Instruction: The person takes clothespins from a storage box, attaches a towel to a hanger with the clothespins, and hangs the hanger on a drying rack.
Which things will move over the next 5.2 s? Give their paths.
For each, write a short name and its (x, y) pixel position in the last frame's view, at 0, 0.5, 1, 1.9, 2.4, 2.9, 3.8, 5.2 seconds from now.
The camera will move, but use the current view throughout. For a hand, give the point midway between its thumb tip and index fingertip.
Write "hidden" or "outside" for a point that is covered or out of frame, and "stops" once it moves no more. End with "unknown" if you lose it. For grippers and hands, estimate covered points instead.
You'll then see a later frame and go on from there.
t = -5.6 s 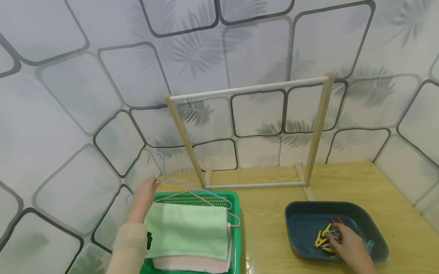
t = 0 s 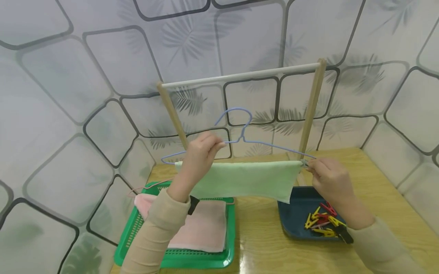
blue wire hanger: (242, 139) (243, 141) (242, 141) (238, 141) (237, 140) (238, 140) (219, 137) (142, 176)
light green towel: (240, 180) (241, 180) (242, 179) (242, 180) (241, 183) (243, 184) (232, 184) (173, 221)
grey clothespin: (305, 164) (306, 165) (308, 163) (307, 164) (308, 165) (309, 164) (297, 164) (231, 207)
left hand: (224, 146) (224, 147) (224, 147) (221, 147) (221, 148) (221, 148) (204, 144) (132, 182)
right hand: (310, 164) (310, 164) (305, 161) (305, 164) (305, 165) (308, 167) (315, 176) (319, 197)

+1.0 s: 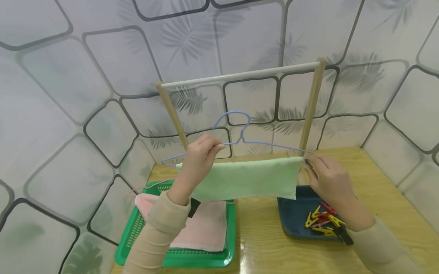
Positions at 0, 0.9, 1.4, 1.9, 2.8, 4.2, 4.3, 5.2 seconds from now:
blue wire hanger: (241, 141) (238, 141) (236, 140) (237, 140) (218, 137) (141, 176) (145, 178) (168, 179)
light green towel: (241, 179) (241, 180) (241, 183) (242, 184) (232, 183) (173, 221) (173, 221) (180, 216)
grey clothespin: (307, 162) (307, 164) (307, 164) (308, 164) (296, 163) (230, 207) (229, 208) (234, 198)
left hand: (224, 147) (221, 147) (221, 148) (221, 148) (204, 144) (132, 182) (134, 184) (159, 182)
right hand: (305, 160) (305, 163) (304, 165) (307, 166) (314, 176) (318, 196) (318, 197) (319, 200)

